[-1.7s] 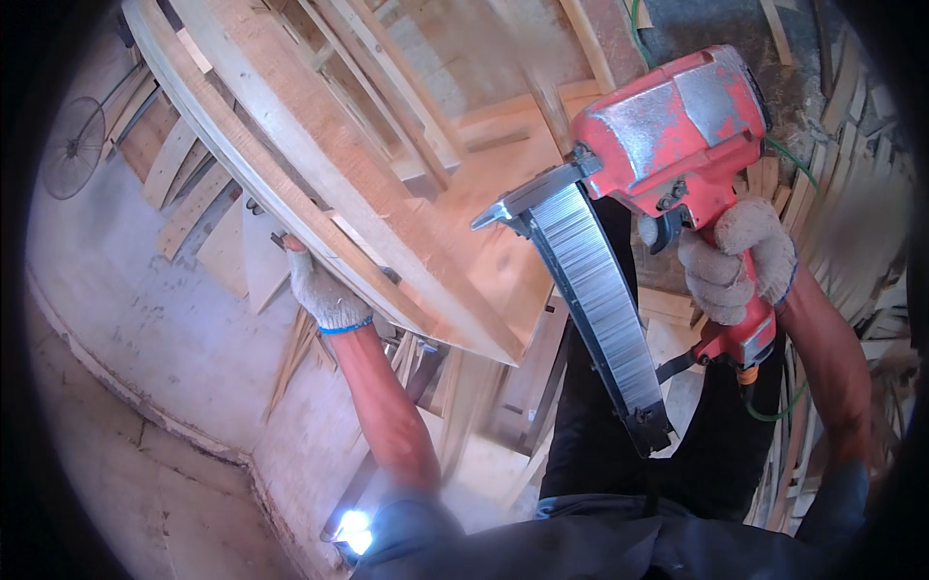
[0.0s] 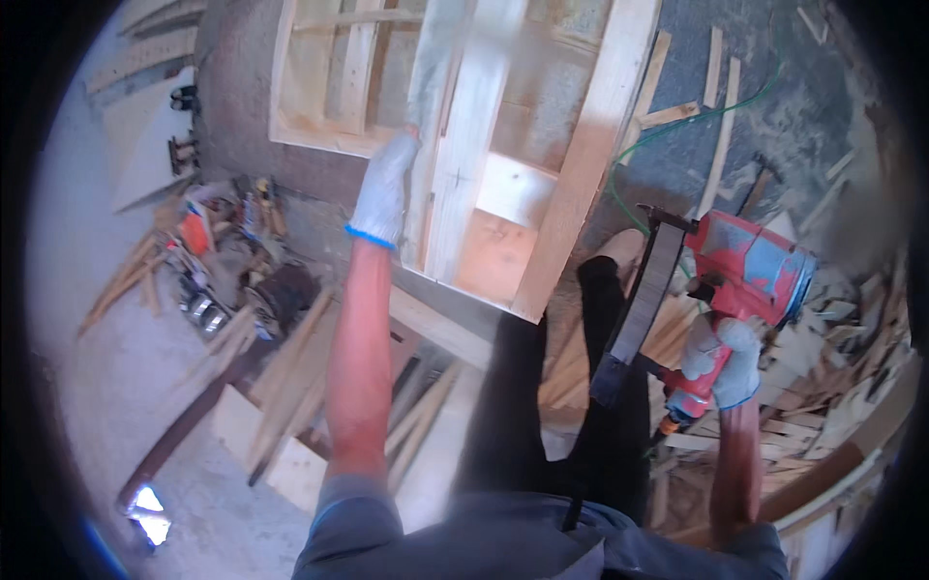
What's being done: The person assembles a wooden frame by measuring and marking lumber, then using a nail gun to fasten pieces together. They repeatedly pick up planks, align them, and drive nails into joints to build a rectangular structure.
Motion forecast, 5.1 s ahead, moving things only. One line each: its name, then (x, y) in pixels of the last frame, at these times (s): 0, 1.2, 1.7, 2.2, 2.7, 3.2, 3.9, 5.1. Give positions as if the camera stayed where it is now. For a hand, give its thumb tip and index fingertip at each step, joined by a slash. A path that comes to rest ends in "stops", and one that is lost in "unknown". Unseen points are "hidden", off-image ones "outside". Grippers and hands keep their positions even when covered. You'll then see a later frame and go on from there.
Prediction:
red pneumatic nail gun: (726, 290) (678, 341) (686, 352) (683, 354) (652, 300) (630, 258) (696, 248) (699, 297)
curved wooden frame: (486, 152) (532, 171) (547, 167) (554, 168) (538, 147) (536, 111) (538, 106) (547, 113)
green air hose: (668, 128) (659, 46) (686, 43) (681, 47) (565, 125) (561, 103) (613, 99) (641, 104)
left hand: (410, 132)/(425, 129) (472, 118)/(480, 139) (487, 124)/(485, 130) (488, 128)/(483, 116) (481, 117)/(491, 138) (496, 136)/(487, 131) (500, 137)/(494, 132) (504, 135)/(501, 134)
right hand: (728, 321)/(716, 346) (608, 382)/(602, 409) (604, 399)/(600, 403) (604, 398)/(603, 412) (570, 378)/(568, 392) (562, 341)/(558, 366) (626, 365)/(642, 333) (645, 409)/(661, 376)

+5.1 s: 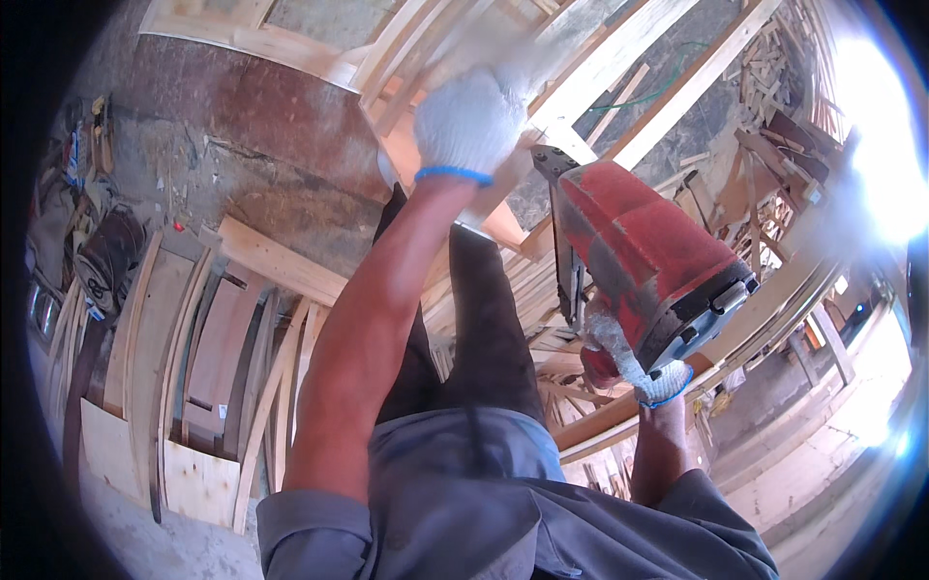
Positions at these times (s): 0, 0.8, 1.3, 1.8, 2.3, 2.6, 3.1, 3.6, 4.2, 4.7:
red pneumatic nail gun: (634, 254) (645, 231) (638, 187) (637, 194) (622, 205) (584, 204) (625, 335) (694, 302) (729, 184) (663, 50)
curved wooden frame: (559, 80) (551, 64) (556, 37) (552, 33) (538, 44) (542, 52) (519, 49) (501, 39) (664, 9) (584, 0)
green air hose: (624, 101) hidden hidden hidden hidden hidden (723, 287) (774, 256) (762, 91) (710, 42)
left hand: (505, 80)/(488, 74) (484, 76)/(467, 102) (482, 88)/(472, 108) (478, 88)/(473, 106) (427, 80)/(413, 73) (413, 82)/(396, 71) (405, 69)/(387, 77) (352, 93)/(333, 103) (665, 77)/(655, 48) (598, 78)/(565, 74)
right hand: (594, 335)/(602, 309) (590, 304)/(598, 271) (590, 257)/(591, 259) (588, 263)/(589, 275) (580, 277)/(584, 277) (545, 282)/(552, 244) (600, 346)/(602, 296) (702, 318)/(703, 298) (751, 201)/(746, 189) (688, 63)/(688, 58)

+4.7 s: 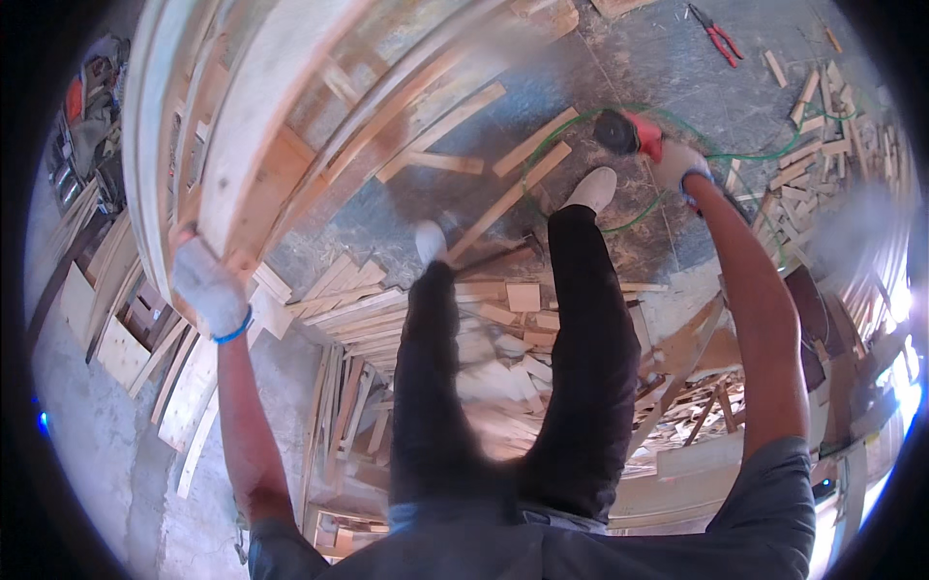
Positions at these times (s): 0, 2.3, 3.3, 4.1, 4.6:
red pneumatic nail gun: (629, 135) (603, 105) stops
curved wooden frame: (276, 109) (332, 177) (340, 77) (302, 75) (297, 54)
short wooden slat: (443, 130) (434, 176) (388, 129) (285, 94) (256, 88)
green air hose: (697, 138) (511, 164) stops
left hand: (191, 242)/(196, 226) (165, 263)/(156, 239) (296, 161)/(292, 132) (248, 157)/(246, 135) (272, 84)/(272, 84)
right hand: (655, 162)/(664, 155) (487, 143)/(488, 135) (467, 100)/(448, 135) outside outside

